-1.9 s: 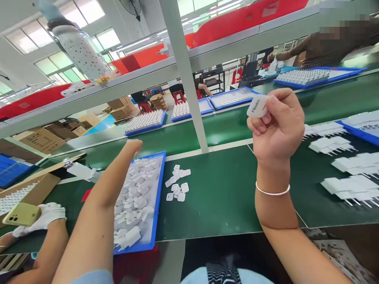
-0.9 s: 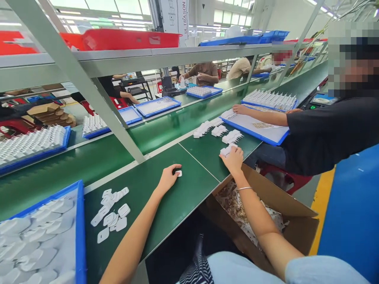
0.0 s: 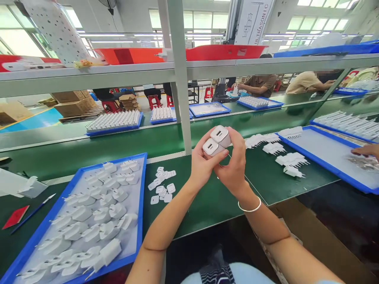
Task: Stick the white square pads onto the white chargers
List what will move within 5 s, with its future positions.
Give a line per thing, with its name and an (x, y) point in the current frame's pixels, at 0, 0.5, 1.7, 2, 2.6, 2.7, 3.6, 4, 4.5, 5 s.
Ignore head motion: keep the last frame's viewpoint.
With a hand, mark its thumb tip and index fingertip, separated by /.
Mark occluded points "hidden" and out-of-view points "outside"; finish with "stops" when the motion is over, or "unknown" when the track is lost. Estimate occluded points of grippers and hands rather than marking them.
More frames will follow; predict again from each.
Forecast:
white square pad: (221, 175) (221, 176) (199, 138) (197, 139) (199, 141) (199, 141) (178, 134) (129, 133) (144, 134) (198, 140)
pair of white chargers: (216, 141) (186, 138) (185, 145) (187, 148) (191, 148) (191, 148) (171, 140) (124, 140) (139, 139) (192, 142)
white square pad: hidden hidden hidden hidden hidden hidden hidden hidden (179, 166) (197, 126)
left hand: (231, 151)/(218, 130) (191, 132)/(187, 122) (195, 150)/(196, 131) (197, 149)/(201, 132) (203, 152)/(206, 134) (204, 152)/(207, 134) (188, 144)/(180, 126) (144, 150)/(121, 122) (158, 142)/(148, 124) (203, 152)/(200, 136)
right hand: (213, 154)/(229, 132) (221, 164)/(222, 159) (202, 143)/(203, 134) (200, 145)/(201, 135) (201, 145)/(206, 133) (201, 145)/(206, 134) (200, 133)/(192, 124) (171, 174)/(172, 170) (175, 164)/(176, 163) (193, 130)/(197, 128)

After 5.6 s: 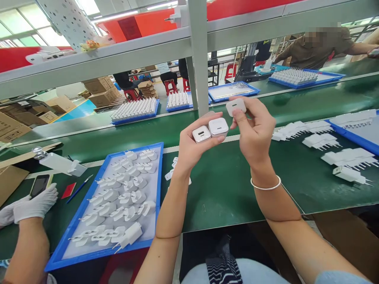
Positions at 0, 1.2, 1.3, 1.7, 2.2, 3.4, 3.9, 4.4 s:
white square pad: (218, 126) (210, 120) (210, 121) (210, 121) (211, 122) (210, 122) (211, 124) (194, 121)
pair of white chargers: (209, 130) (205, 129) (205, 130) (205, 128) (205, 129) (202, 128) (203, 129) (189, 126)
white square pad: (236, 106) (204, 136) (204, 137) (204, 136) (204, 136) (197, 134) (199, 136) (184, 131)
left hand: (228, 140)/(222, 118) (212, 132)/(211, 112) (214, 133)/(211, 112) (224, 147)/(207, 109) (224, 142)/(208, 110) (217, 135)/(203, 105) (212, 133)/(207, 109) (193, 126)/(186, 109)
right hand: (235, 109)/(229, 103) (203, 137)/(215, 131) (202, 139)/(217, 129) (203, 138)/(216, 132) (203, 137)/(217, 134) (211, 128)/(217, 133) (205, 136)/(221, 134) (220, 131)/(233, 116)

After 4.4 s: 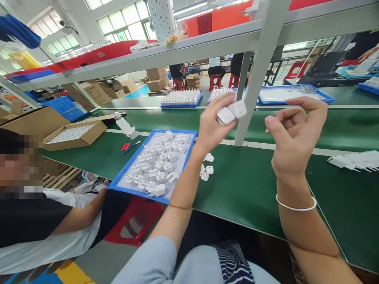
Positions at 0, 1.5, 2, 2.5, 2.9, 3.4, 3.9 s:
white charger: hidden outside outside outside outside (359, 141) (216, 96)
white charger: hidden hidden hidden hidden hidden (315, 157) (229, 123)
right hand: (264, 121)/(285, 109) (234, 119)/(236, 120) outside outside outside (292, 159)/(373, 145) (245, 138)/(252, 97)

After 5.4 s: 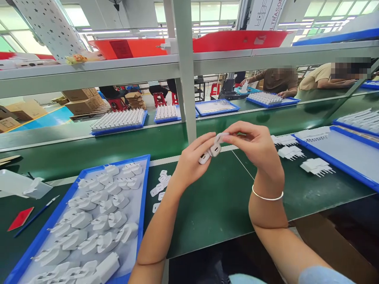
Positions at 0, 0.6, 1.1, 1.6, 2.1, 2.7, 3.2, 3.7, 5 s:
white charger: (215, 148) (195, 147) (197, 148) (199, 148) (200, 149) (198, 148) (200, 146) (200, 148) (90, 150)
white charger: (204, 157) (194, 161) (194, 161) (194, 160) (195, 159) (196, 158) (192, 154) (193, 155) (120, 148)
white square pad: (221, 137) (209, 147) (209, 146) (209, 147) (209, 146) (208, 144) (205, 144) (205, 144) (118, 132)
left hand: (210, 154)/(220, 141) (206, 150)/(208, 131) (208, 150)/(212, 133) (207, 150)/(214, 134) (206, 150)/(214, 133) (205, 149)/(212, 133) (213, 152)/(211, 132) (215, 153)/(209, 130) (133, 137)/(113, 126)
right hand: (221, 138)/(222, 138) (210, 149)/(213, 139) (209, 147)/(212, 139) (209, 147)/(213, 139) (209, 146)/(213, 139) (207, 145)/(212, 139) (206, 144)/(211, 130) (209, 140)/(208, 131) unknown

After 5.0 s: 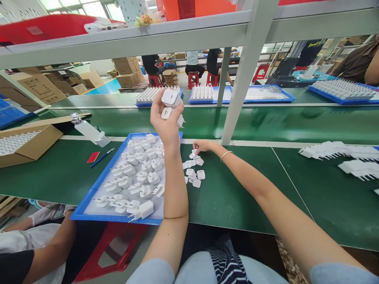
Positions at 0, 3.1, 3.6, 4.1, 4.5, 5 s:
white charger: (172, 98) hidden hidden (262, 113) (266, 118) (274, 120)
white charger: (168, 114) hidden hidden (245, 128) (249, 128) (226, 121)
white square pad: (169, 96) hidden hidden (273, 119) (275, 123) (289, 121)
white square pad: hidden (246, 131) (246, 131) (245, 128) (249, 129) (226, 121)

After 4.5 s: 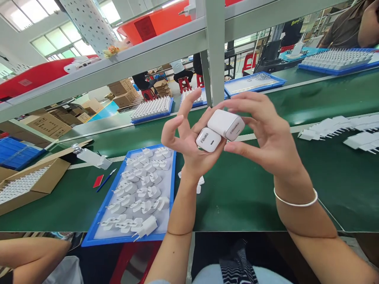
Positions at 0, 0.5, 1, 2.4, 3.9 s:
white charger: (225, 125) (243, 120) (233, 137) (232, 149) (245, 149)
white charger: (208, 140) (191, 134) (207, 136) (206, 145) (216, 145)
white square pad: (235, 129) (256, 119) (240, 137) (236, 152) (250, 150)
white square pad: (208, 140) (190, 134) (207, 135) (206, 145) (215, 145)
left hand: (244, 155)/(188, 118) (227, 129)/(181, 111) (240, 163)/(194, 121) (213, 142)/(222, 133) (226, 150)/(228, 137)
right hand: (222, 147)/(226, 112) (228, 130)/(234, 113) (211, 145)/(216, 132) (213, 146)/(215, 136) (221, 154)/(225, 147)

